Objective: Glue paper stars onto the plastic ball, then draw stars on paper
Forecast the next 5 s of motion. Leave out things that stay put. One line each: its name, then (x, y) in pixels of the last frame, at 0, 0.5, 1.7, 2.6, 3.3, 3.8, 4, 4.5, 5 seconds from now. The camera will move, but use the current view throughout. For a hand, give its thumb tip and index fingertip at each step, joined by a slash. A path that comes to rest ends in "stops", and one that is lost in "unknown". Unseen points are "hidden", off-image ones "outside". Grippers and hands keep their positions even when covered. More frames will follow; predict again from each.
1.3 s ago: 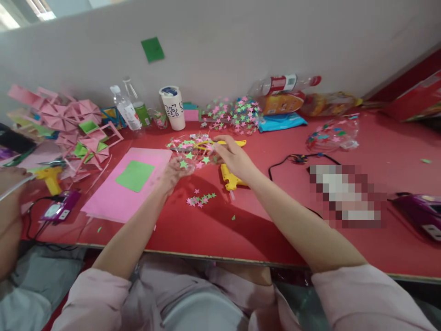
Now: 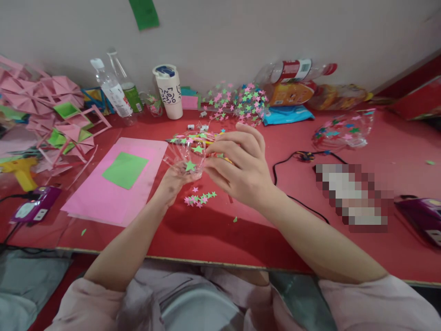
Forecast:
left hand: (204, 175)/(199, 167) (200, 171)/(193, 164) (194, 166)/(184, 161) unknown
right hand: (207, 163)/(207, 169) (209, 165)/(207, 157) (204, 170)/(203, 171) (203, 161)/(207, 146) (209, 161)/(209, 151) (231, 155)/(225, 133) (239, 157)/(226, 145) (203, 164)/(202, 149) (221, 174)/(218, 177)

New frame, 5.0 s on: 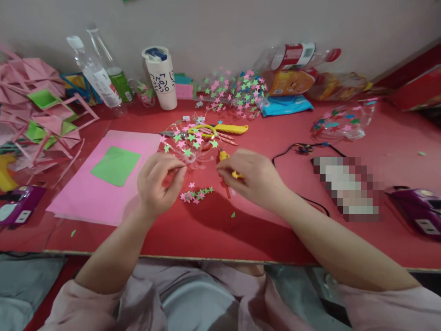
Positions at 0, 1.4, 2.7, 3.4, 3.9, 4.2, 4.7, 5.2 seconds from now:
yellow hot glue gun: (230, 168) (230, 168) (252, 165) (237, 181) (237, 181) (237, 180) (244, 183) (232, 168)
small green paper star: hidden (214, 191) (182, 162) (188, 165) (188, 165) (189, 165) (189, 173) (184, 165)
left hand: (185, 168)/(188, 168) (210, 189)/(210, 195) (176, 167)/(180, 171) (183, 169)/(185, 176) (183, 169)/(185, 176) (182, 169)/(185, 177) (182, 174)/(186, 180) (178, 166)/(180, 171)
right hand: (219, 170)/(216, 172) (213, 185)/(221, 190) (235, 174)/(240, 170) (222, 190)/(228, 193) (221, 191)/(227, 193) (221, 190)/(226, 192) (227, 187)/(238, 185) (244, 174)/(237, 167)

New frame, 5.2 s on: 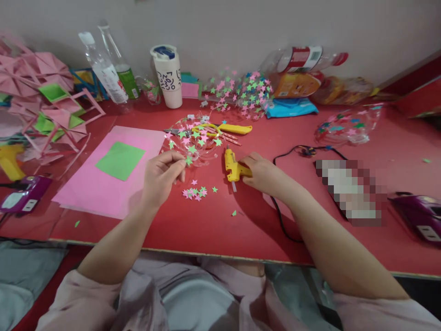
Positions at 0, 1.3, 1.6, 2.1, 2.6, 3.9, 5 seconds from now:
yellow hot glue gun: (234, 167) (253, 171) stops
small green paper star: (189, 161) (204, 169) (201, 167) (199, 166) (199, 166) (197, 161) (196, 160)
left hand: (183, 162)/(185, 167) (195, 170)/(196, 160) (194, 168)/(198, 163) (195, 168)/(196, 166) (195, 166)/(195, 167) (196, 160)/(193, 164) (196, 159)/(193, 164)
right hand: (246, 174)/(240, 167) (206, 168)/(208, 170) (204, 165)/(207, 168) (204, 164)/(206, 166) (204, 164)/(206, 166) (203, 164)/(197, 163) (203, 164)/(196, 164)

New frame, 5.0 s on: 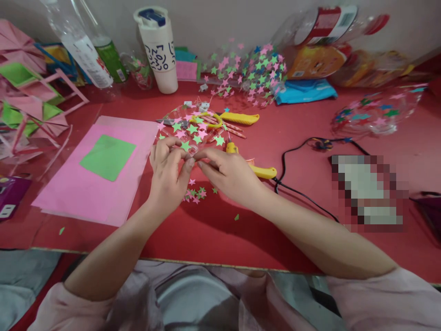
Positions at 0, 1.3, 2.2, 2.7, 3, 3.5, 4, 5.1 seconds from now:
small green paper star: (193, 158) (193, 166) hidden hidden (195, 168) stops
left hand: (192, 158)/(189, 162) (174, 155)/(182, 160) (180, 157)/(184, 159) (180, 156)/(182, 159) (178, 155)/(179, 160) (176, 161)/(181, 168) (184, 165)/(187, 174) (203, 188)/(205, 191)
right hand: (201, 163)/(192, 162) (196, 176)/(190, 168) (197, 162)/(195, 167) (196, 170)/(191, 157) (209, 182)/(207, 181) (191, 198)/(198, 193) (200, 187)/(205, 189) (211, 178)/(213, 192)

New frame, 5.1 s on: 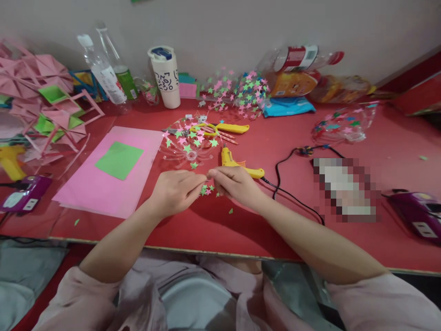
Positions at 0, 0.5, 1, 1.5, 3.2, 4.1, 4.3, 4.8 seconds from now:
yellow hot glue gun: (234, 164) (234, 164) (231, 167) (255, 155) hidden (251, 151) (237, 165) (235, 150)
small pink paper star: (208, 178) (206, 179) (185, 162) (184, 158) (193, 165) (191, 162) (190, 162) (201, 174)
left hand: (201, 181)/(203, 184) (205, 184)/(203, 188) (182, 165)/(184, 175) (180, 161)/(184, 171) (190, 168)/(191, 179) (187, 166)/(190, 176) (187, 166)/(192, 175) (196, 176)/(197, 185)
right hand: (207, 173)/(210, 186) (210, 175)/(213, 184) (243, 171)/(240, 165) (244, 163)/(247, 161) unknown

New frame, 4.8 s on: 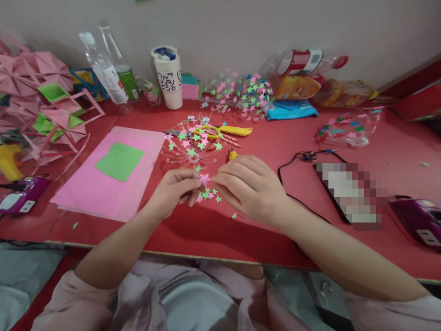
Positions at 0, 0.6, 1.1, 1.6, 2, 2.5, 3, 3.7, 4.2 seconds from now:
small pink paper star: (205, 178) (208, 183) (238, 149) (221, 160) (219, 165) stops
left hand: (201, 181)/(201, 190) (204, 184)/(204, 191) (213, 166)/(215, 161) (211, 164)/(212, 158) (213, 167)/(214, 160) (213, 165)/(213, 161) (212, 167)/(215, 161) stops
right hand: (219, 183)/(213, 183) (216, 183)/(213, 187) (242, 149)/(247, 152) (223, 159)/(227, 163) (223, 163)/(225, 166) (224, 163)/(224, 168) (228, 166)/(223, 171) (227, 165)/(224, 172) (224, 163)/(220, 163)

